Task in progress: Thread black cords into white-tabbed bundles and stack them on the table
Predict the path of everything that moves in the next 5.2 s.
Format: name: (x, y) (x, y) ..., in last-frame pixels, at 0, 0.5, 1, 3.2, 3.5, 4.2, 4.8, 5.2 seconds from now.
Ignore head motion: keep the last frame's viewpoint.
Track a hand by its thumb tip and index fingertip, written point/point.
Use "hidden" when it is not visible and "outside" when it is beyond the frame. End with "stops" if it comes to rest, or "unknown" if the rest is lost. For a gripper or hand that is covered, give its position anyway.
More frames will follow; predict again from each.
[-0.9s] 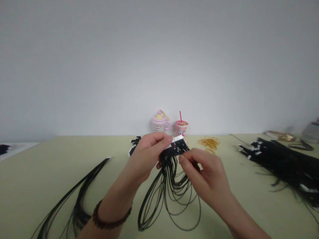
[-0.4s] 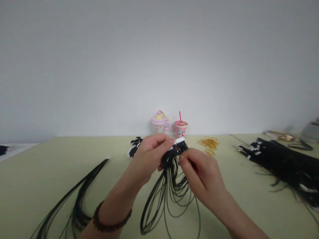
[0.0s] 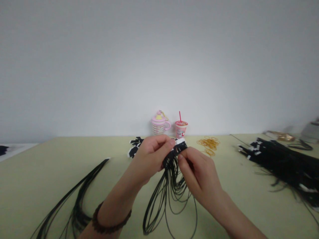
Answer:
black cord bundle with white tabs: (169, 177) (155, 145) (161, 153) (175, 152) (174, 146) (174, 132) (169, 132) (167, 132)
left hand: (177, 142)/(174, 153) (138, 120)/(141, 126) (146, 123)/(148, 131) (137, 121)/(134, 133) (155, 135)/(148, 136) (140, 124)/(135, 126) (130, 121)/(126, 125) (126, 124)/(121, 126)
right hand: (181, 158)/(184, 169) (180, 167)/(182, 173) (186, 173)/(194, 160) (211, 131)/(211, 139) unknown

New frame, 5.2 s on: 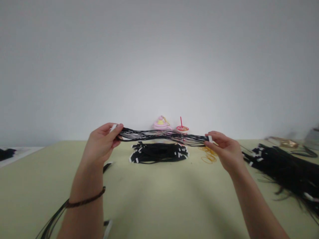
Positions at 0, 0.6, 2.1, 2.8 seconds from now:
black cord bundle with white tabs: (162, 135) (161, 135) (164, 147) (151, 126)
left hand: (126, 127)/(121, 130) (125, 128)/(123, 130) (129, 130)/(128, 134) (110, 130)/(113, 130)
right hand: (205, 143)/(208, 135) (203, 141)/(204, 140) (205, 134)/(209, 148) (200, 136)/(200, 147)

